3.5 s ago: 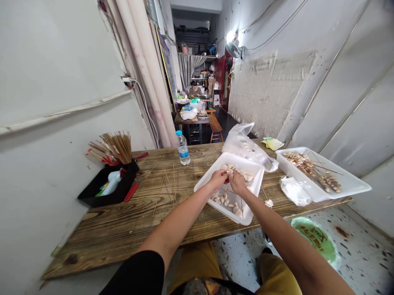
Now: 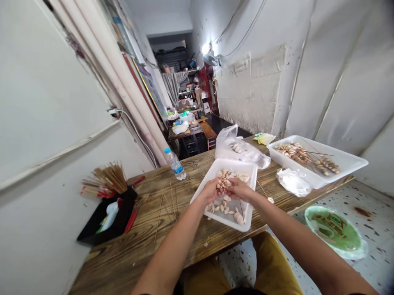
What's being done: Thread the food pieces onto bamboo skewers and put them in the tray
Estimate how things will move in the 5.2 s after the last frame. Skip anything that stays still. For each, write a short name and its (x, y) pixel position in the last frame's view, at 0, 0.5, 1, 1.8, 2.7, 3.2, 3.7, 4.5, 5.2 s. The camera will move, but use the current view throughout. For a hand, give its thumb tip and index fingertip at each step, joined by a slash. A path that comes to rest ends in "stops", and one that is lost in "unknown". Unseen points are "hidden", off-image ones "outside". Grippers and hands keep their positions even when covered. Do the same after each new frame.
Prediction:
bamboo skewer with pale food pieces: (231, 189) (233, 193) (235, 198) (230, 184) (230, 187) (238, 192) (232, 188) (221, 181) (222, 183)
left hand: (223, 178)/(223, 182) (223, 161)/(224, 167) (242, 141)/(241, 139) (219, 172)/(220, 176) (223, 171)/(221, 177) (221, 187)/(226, 185) unknown

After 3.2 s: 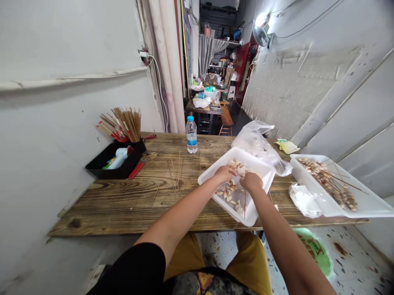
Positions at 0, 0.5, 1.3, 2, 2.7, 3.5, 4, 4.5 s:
bamboo skewer with pale food pieces: (244, 187) (241, 181) (235, 170) (235, 172) (234, 172) (235, 168) (233, 171) (232, 170)

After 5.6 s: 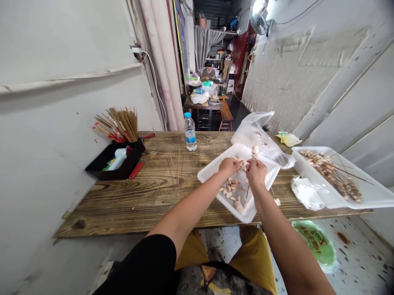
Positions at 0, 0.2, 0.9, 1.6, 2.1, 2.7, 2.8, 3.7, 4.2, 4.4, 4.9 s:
bamboo skewer with pale food pieces: (252, 166) (259, 165) (249, 168) (245, 180) stops
pale food piece: hidden (235, 184) (240, 163) (238, 161) (238, 162) (237, 160) (236, 160) stops
left hand: (242, 161)/(238, 162) (240, 174)/(235, 170) (241, 167)/(240, 167) (238, 157)/(237, 155) (238, 156)/(237, 156) (239, 153)/(237, 157) (239, 153)/(237, 157) (238, 153)/(235, 154) (238, 154)/(237, 154) (238, 153)/(237, 154) (235, 157)/(236, 156)
right hand: (252, 159)/(247, 161) (258, 161)/(256, 161) (249, 164)/(246, 166) (245, 177)/(241, 180) stops

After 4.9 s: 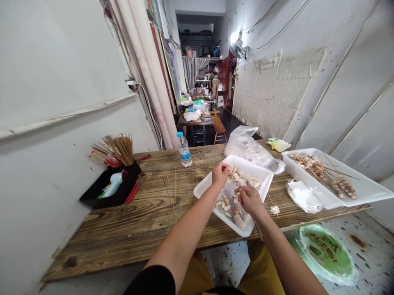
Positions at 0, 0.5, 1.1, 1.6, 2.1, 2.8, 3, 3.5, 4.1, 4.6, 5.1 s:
bamboo skewer with pale food pieces: (239, 188) (241, 189) (239, 185) (238, 186) (257, 180) (250, 180) (243, 179) (247, 179) (251, 177) stops
pale food piece: (229, 169) (229, 169) (232, 172) (231, 175) (258, 162) hidden hidden hidden hidden hidden hidden
pale food piece: hidden hidden hidden hidden (233, 183) (238, 179) (235, 173) (238, 176) (239, 177) (240, 177) (235, 172)
left hand: (228, 168)/(229, 167) (228, 169)/(231, 170) (225, 159)/(231, 166) (233, 164)/(234, 169) (238, 185)/(236, 185) (241, 180)/(240, 180) (239, 171)/(238, 177) (242, 174)/(239, 187) (236, 174)/(237, 178) (240, 175)/(243, 178) (234, 166)/(235, 168)
right hand: (239, 189)/(235, 193) (239, 189)/(236, 192) (236, 186)/(233, 191) (234, 187)/(233, 193) (254, 176)/(252, 179) (245, 179)/(243, 179) (237, 183)/(238, 180) (243, 179)/(242, 185) (247, 176)/(248, 181) (244, 178)/(242, 179) (246, 177)/(241, 177)

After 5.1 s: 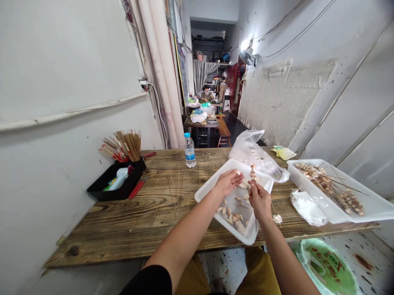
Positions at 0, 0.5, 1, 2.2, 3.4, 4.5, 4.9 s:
bamboo skewer with pale food pieces: (253, 183) (238, 187) stops
pale food piece: (239, 176) (228, 171) stops
left hand: (238, 171)/(239, 173) (225, 165)/(227, 168) (229, 168)/(228, 168) (231, 172)/(231, 167) (229, 171)/(227, 168) stops
right hand: (250, 183)/(245, 182) (237, 190)/(234, 194) (240, 189)/(236, 193) (239, 190)/(235, 194) (239, 193)/(234, 196) stops

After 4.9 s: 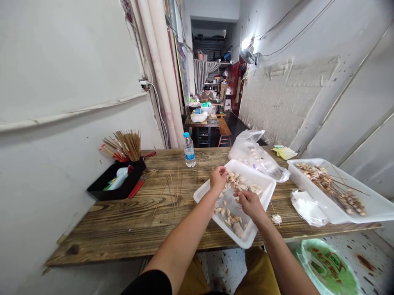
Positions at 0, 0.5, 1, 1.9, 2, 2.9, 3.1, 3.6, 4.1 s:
bamboo skewer with pale food pieces: (236, 188) (236, 188) (237, 190) (237, 189) (236, 189) (238, 188) (240, 185) (244, 181) (242, 181)
pale food piece: (227, 173) (227, 173) (228, 172) (227, 173) (227, 173) (230, 174) (234, 169) (242, 163) (238, 164)
left hand: (226, 172)/(227, 169) (227, 172)/(226, 169) (227, 174)/(229, 171) (225, 168)/(230, 170) (226, 168)/(230, 171) (232, 168)/(233, 171) (229, 163)/(235, 168) (245, 175)/(245, 179) (240, 170)/(242, 177)
right hand: (238, 193)/(233, 196) (238, 193)/(233, 196) (238, 193)/(234, 197) (236, 192)/(232, 197) (236, 192)/(233, 197) (239, 191)/(235, 197) (241, 187)/(237, 195) (244, 183)/(239, 188) (243, 184)/(238, 189)

